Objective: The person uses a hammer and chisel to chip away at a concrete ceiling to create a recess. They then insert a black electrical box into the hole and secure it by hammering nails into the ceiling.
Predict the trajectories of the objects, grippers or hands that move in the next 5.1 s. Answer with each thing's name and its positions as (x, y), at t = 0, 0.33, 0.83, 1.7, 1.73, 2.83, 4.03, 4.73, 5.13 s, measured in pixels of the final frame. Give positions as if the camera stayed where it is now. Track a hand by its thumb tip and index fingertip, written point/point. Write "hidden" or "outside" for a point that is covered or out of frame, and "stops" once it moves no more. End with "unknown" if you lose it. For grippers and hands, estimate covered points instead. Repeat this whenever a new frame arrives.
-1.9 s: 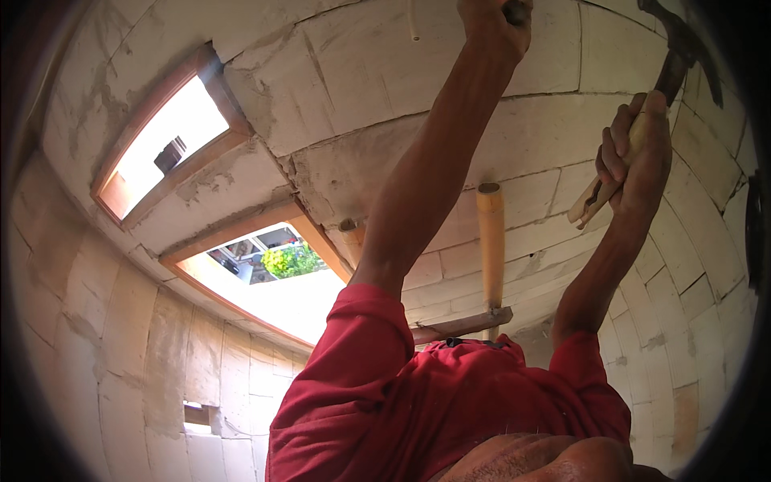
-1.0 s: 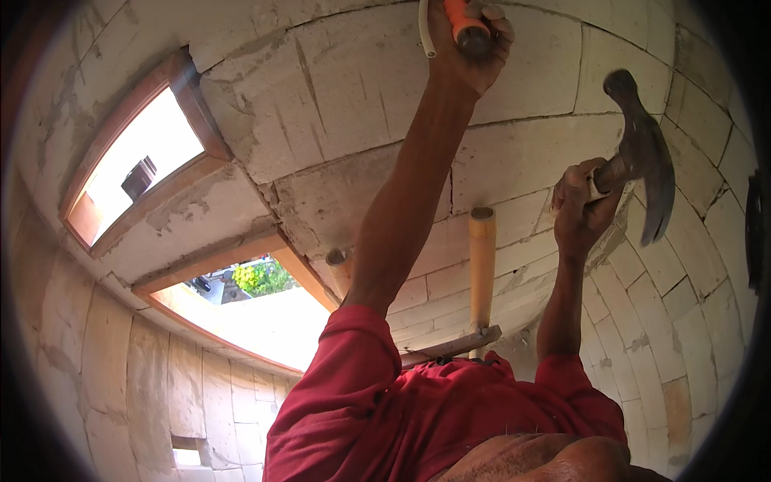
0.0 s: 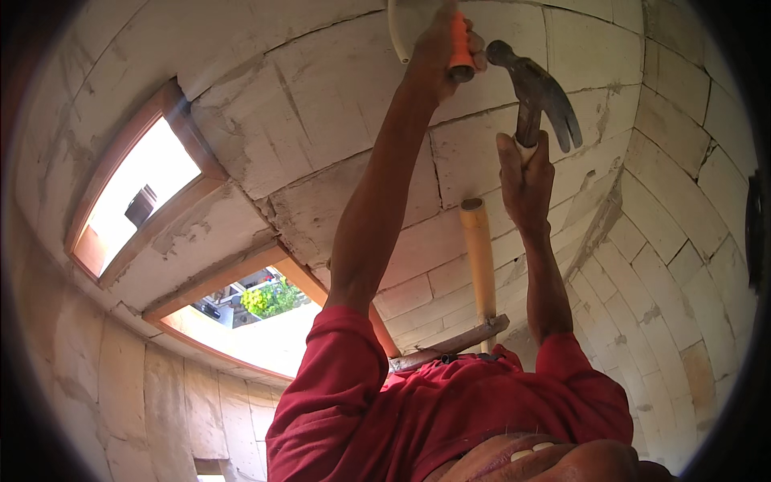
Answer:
claw hammer with wooden handle: (528, 127) (535, 131) (565, 138) (607, 119) (614, 120) (504, 95) (543, 59) (672, 134) (658, 126)
chisel with orange handle: (459, 40) (444, 12) outside (450, 25) (447, 22) (452, 14) hidden (459, 85) (456, 24)
left hand: (446, 2)/(467, 23) outside outside outside/(432, 6) outside/(429, 5) outside outside (467, 39)/(469, 55) outside/(442, 2)
right hand: (498, 138)/(514, 144) (507, 142)/(522, 146) (522, 140)/(525, 147) (573, 126)/(569, 123) (580, 127)/(573, 127) (493, 114)/(502, 111) (550, 86)/(553, 87) (665, 119)/(629, 149) (655, 118)/(619, 159)

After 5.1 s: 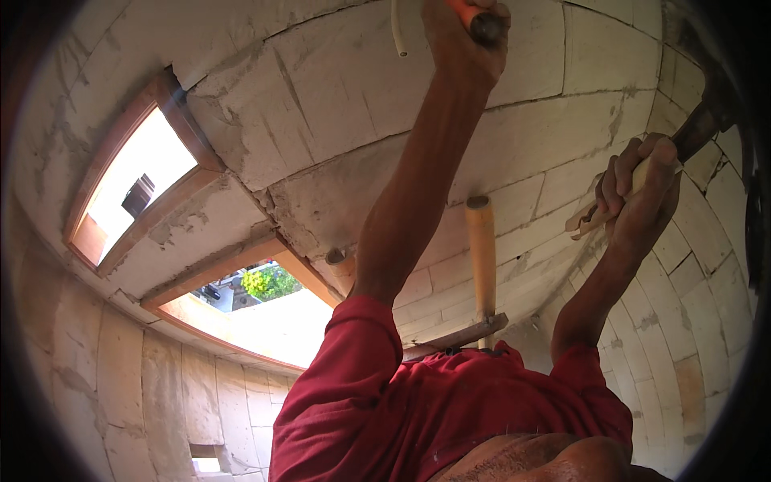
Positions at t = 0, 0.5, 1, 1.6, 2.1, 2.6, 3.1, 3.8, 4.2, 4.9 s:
claw hammer with wooden handle: (681, 145) (701, 180) (576, 66) (616, 118) (698, 171) (607, 104) (614, 132) (510, 92) (599, 149) (635, 176)
chisel with orange handle: (469, 13) hidden hidden (467, 22) outside (470, 53) (463, 15) (450, 24) (502, 36) outside
left hand: outside outside outside outside outside outside/(477, 31) outside/(454, 0) outside outside/(509, 12) outside
right hand: (679, 137)/(636, 173) (715, 170)/(681, 150) (585, 88)/(556, 101) (601, 126)/(581, 162) (679, 154)/(643, 145) (587, 113)/(576, 143) (591, 133)/(575, 157) (493, 117)/(504, 116) (565, 150)/(559, 156) (622, 178)/(602, 205)

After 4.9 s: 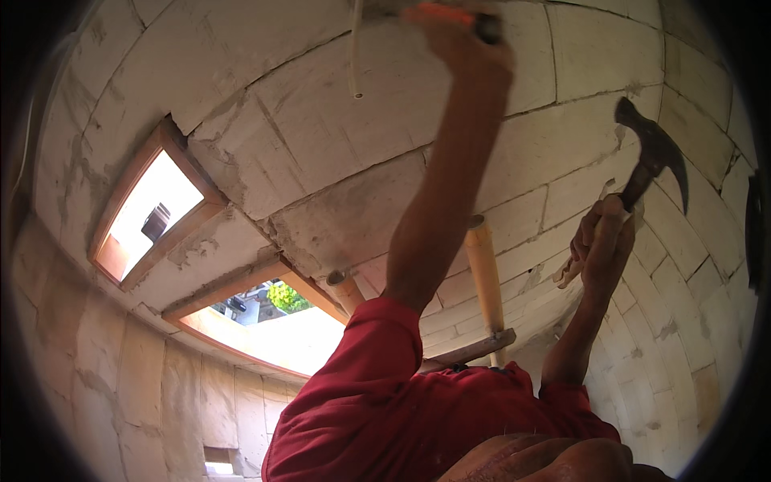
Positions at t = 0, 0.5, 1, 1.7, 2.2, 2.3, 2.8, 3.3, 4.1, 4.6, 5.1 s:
claw hammer with wooden handle: (634, 190) (630, 180) (615, 182) (622, 107) (503, 74) (555, 77) (637, 143) (675, 174) (499, 93) (577, 148) (623, 145)
chisel with orange handle: (441, 16) (452, 49) (446, 26) hidden hidden hidden (448, 37) (443, 25) (401, 22) (423, 46) (426, 45)
left hand: (434, 3)/(447, 12) (431, 15)/(443, 22) outside outside outside outside (421, 5)/(424, 14) outside/(413, 6) outside (411, 7)/(428, 16) outside
right hand: (618, 194)/(598, 223) (618, 186)/(589, 221) (604, 191)/(582, 221) (591, 113)/(561, 108) (547, 110)/(528, 103) (526, 88)/(518, 112) (628, 150)/(598, 175) (685, 177)/(632, 170) (497, 123)/(506, 114) (566, 153)/(552, 181) (618, 170)/(587, 167)

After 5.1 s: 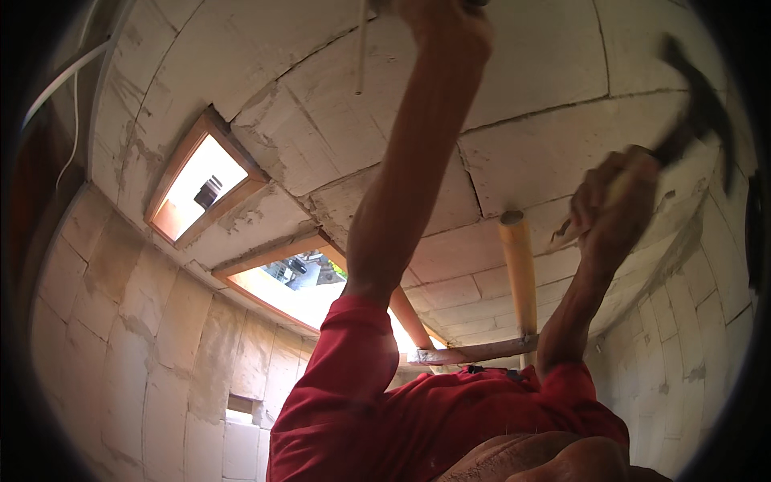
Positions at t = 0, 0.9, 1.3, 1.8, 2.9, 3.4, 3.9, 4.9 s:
claw hammer with wooden handle: (663, 154) (587, 79) (594, 96) (567, 47) (650, 149) (619, 319) (534, 120) (565, 23)
chisel with orange handle: (436, 34) (441, 32) outside hidden (472, 9) (458, 18) (439, 22) hidden
left hand: outside outside outside outside outside outside/(431, 4) outside/(430, 16) outside
right hand: (653, 185)/(619, 176) (574, 97)/(550, 133) (587, 114)/(565, 155) (546, 76)/(530, 95) (638, 169)/(611, 200) (560, 232)/(567, 202) (508, 147)/(539, 139) (561, 79)/(590, 70)

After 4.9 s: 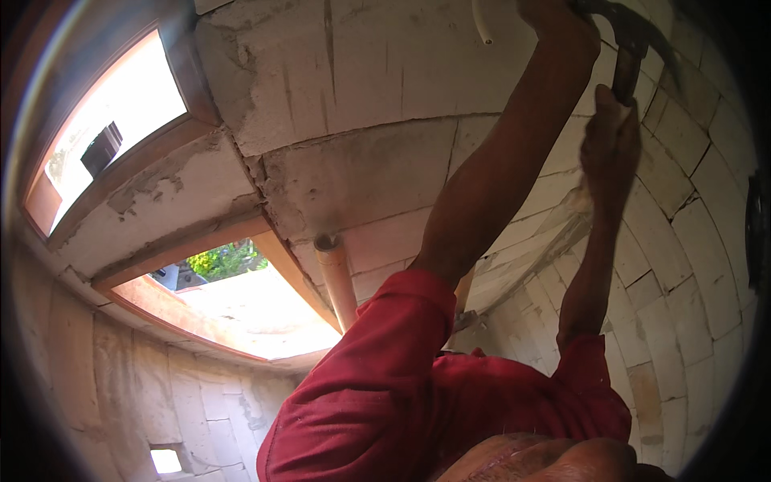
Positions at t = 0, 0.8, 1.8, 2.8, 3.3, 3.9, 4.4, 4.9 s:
claw hammer with wooden handle: (624, 84) (650, 175) (347, 340) (327, 355) (252, 437) (186, 392) (117, 145) (138, 115)
chisel with orange handle: hidden (510, 166) (346, 317) (321, 352) (279, 414) (195, 356) (106, 142) (130, 108)
black electrical box: (101, 149) (101, 149) (101, 149) hidden hidden (188, 161) (383, 166) (429, 130)
white electrical cable: (478, 20) (478, 20) (514, 18) hidden hidden hidden hidden hidden
left hand: outside (531, 124)/(529, 132) (365, 320)/(358, 309) (323, 343)/(319, 338) (282, 459)/(270, 440) (158, 432)/(179, 397) (89, 154)/(91, 137) (126, 130)/(130, 133)
right hand: (614, 116)/(616, 114) (643, 184)/(609, 193) (502, 2)/outside (415, 150)/(416, 142) unknown

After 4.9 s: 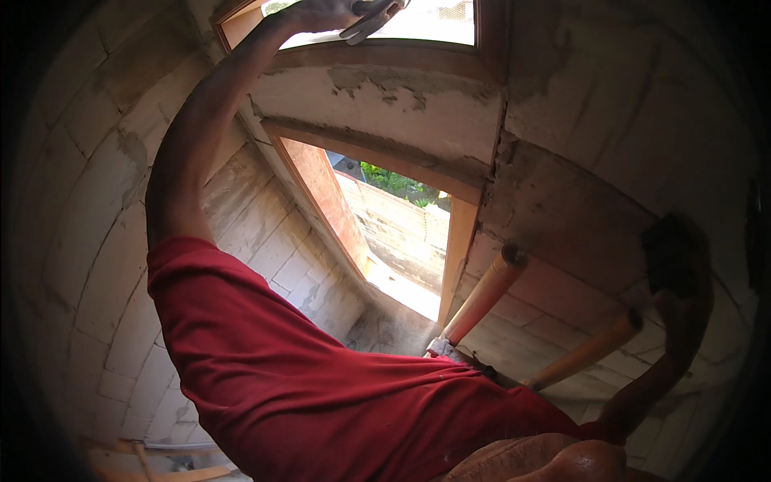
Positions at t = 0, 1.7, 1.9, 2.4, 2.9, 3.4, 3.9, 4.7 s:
claw hammer with wooden handle: (373, 19) (359, 31) stops
chisel with orange handle: (367, 8) (416, 25) stops
black electrical box: (675, 255) (708, 296) (710, 298) (726, 253) (737, 279) hidden hidden hidden
left hand: (358, 26)/(362, 31) (668, 259)/(672, 244) (691, 274)/(690, 255) (701, 163)/(714, 213) (729, 190)/(720, 224) (741, 180)/(738, 215) unknown
right hand: (652, 294)/(678, 224) (673, 293)/(721, 275) (671, 299)/(709, 280) unknown

